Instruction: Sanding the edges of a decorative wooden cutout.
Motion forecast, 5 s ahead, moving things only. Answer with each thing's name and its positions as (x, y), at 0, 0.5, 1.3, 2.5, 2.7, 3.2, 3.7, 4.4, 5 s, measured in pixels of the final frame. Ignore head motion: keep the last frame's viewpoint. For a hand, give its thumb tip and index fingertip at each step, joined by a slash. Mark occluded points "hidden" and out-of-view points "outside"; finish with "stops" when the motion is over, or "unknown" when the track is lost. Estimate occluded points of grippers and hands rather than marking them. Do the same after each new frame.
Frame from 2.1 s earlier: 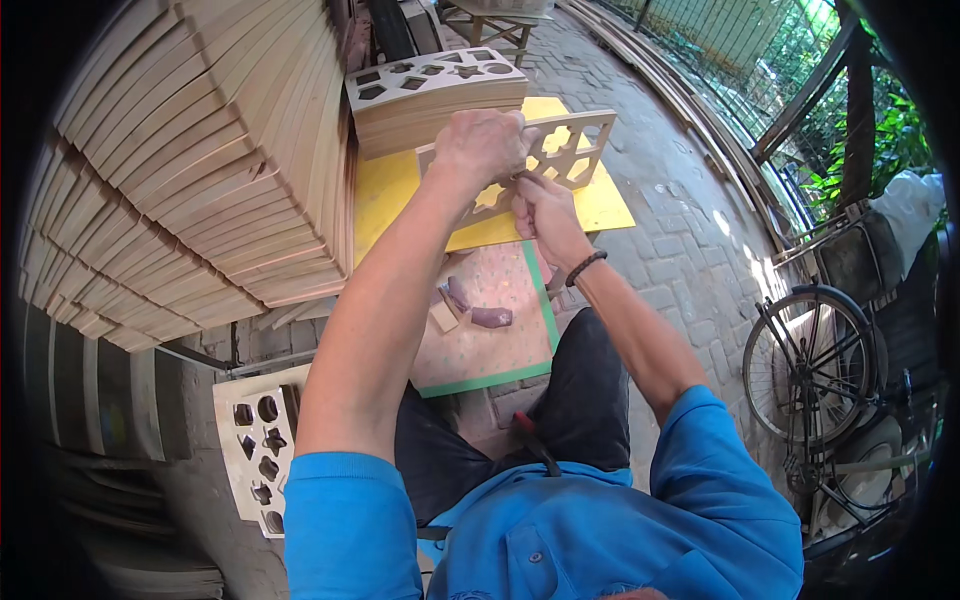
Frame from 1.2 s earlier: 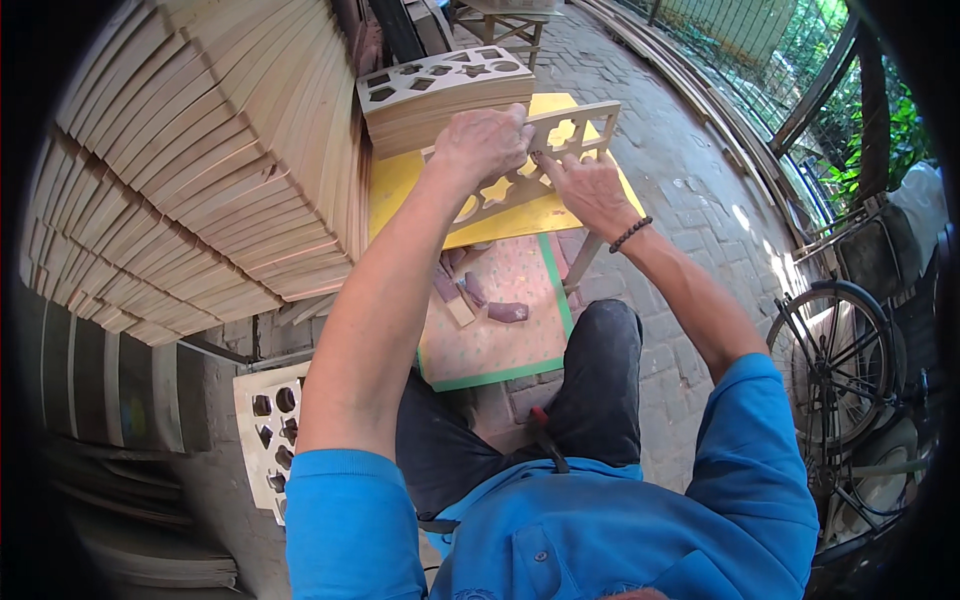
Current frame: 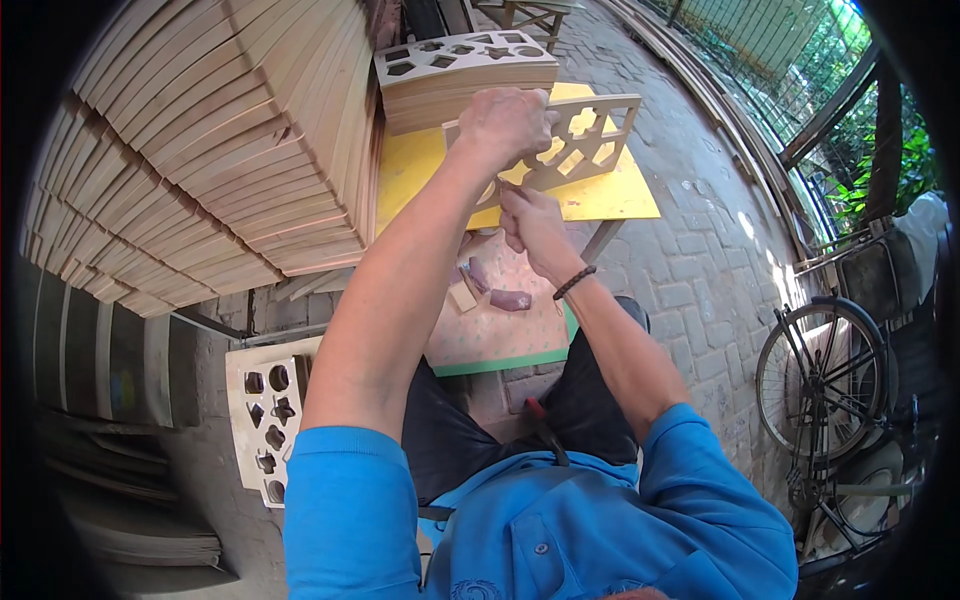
small folded sandpaper piece: (502, 186) (512, 181) (514, 173) (507, 181) (517, 192) (522, 178) (513, 190) (507, 185) (482, 225)
right hand: (497, 201)/(497, 182) (530, 204)/(515, 178) (522, 169)/(512, 177) (526, 211)/(512, 179) (539, 220)/(522, 191) (534, 207)/(520, 175) (514, 207)/(515, 180) (504, 219)/(508, 188) (486, 260)/(484, 218)

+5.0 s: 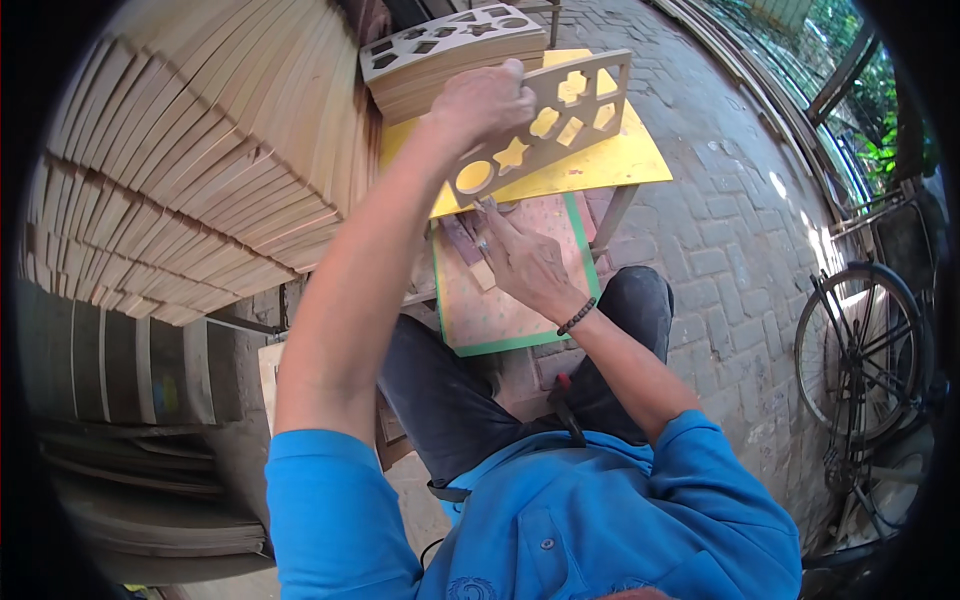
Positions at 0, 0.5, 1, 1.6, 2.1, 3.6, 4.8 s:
small folded sandpaper piece: (485, 204) (470, 185) (462, 183) (472, 192) (469, 179) (454, 160) (459, 161)
left hand: (532, 90)/(505, 90) (517, 94)/(488, 91) (519, 96)/(495, 91) (517, 94)/(502, 86) (517, 95)/(495, 91) (513, 103)/(509, 102) (508, 104)/(512, 100)
right hand: (491, 239)/(486, 197) (466, 211)/(463, 191) (480, 211)/(472, 184) (476, 203)/(475, 194) (468, 192)/(460, 188) (459, 175)/(455, 170) (463, 175)/(456, 163)

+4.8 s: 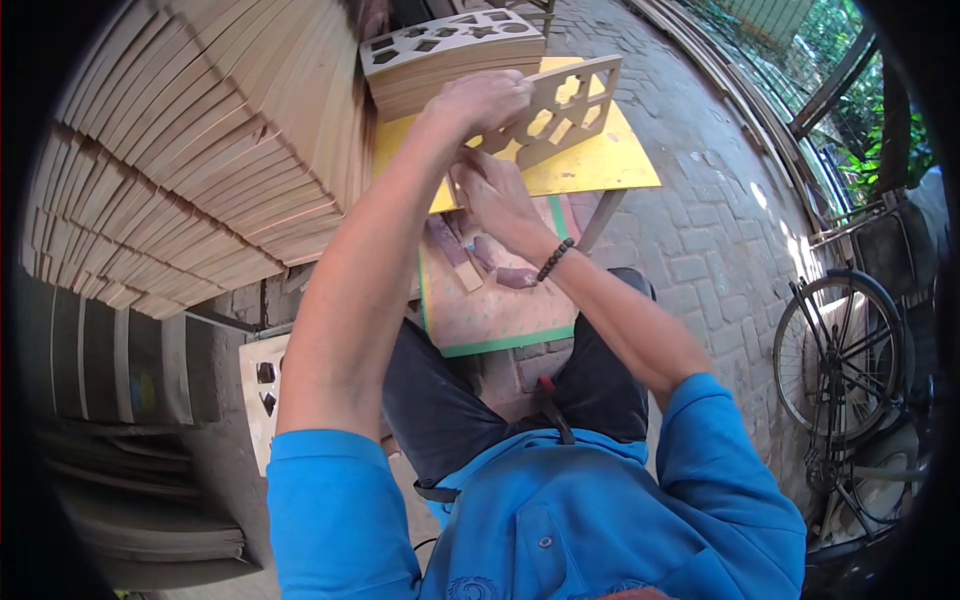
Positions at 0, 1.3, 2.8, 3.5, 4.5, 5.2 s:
small folded sandpaper piece: (462, 156) (473, 139) (478, 137) (503, 132) (509, 133) (515, 127)
left hand: (513, 104)/(516, 100) (506, 92)/(506, 92) (510, 95)/(511, 92) (523, 88)/(508, 97) (524, 89)/(519, 98) (532, 79)/(520, 83)
right hand: (465, 170)/(459, 158) (493, 167)/(473, 136) (488, 170)/(476, 150) (509, 152)/(507, 132) (514, 159)/(512, 136) (502, 123)/(493, 127)

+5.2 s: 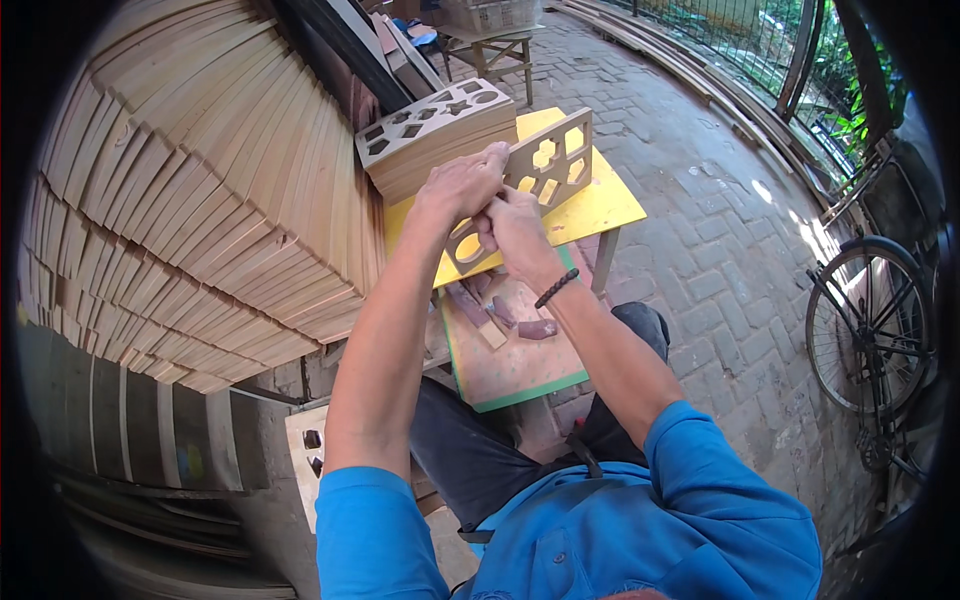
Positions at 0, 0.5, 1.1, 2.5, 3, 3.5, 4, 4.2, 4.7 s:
small folded sandpaper piece: (497, 196) (516, 182) (527, 204) (508, 208) (570, 164) (553, 150) (544, 165) stops
left hand: (502, 150)/(496, 152) (508, 153)/(498, 160) (513, 158)/(503, 167) (510, 156)/(500, 157) (506, 182)/(488, 169) (498, 190)/(479, 176) stops
right hand: (484, 196)/(478, 200) (529, 199)/(523, 186) (527, 177)/(514, 188) (518, 221)/(509, 204) (570, 196)/(561, 179) (569, 169)/(557, 151) (548, 179)/(546, 168) (556, 165)/(543, 174) (565, 181)/(555, 166)

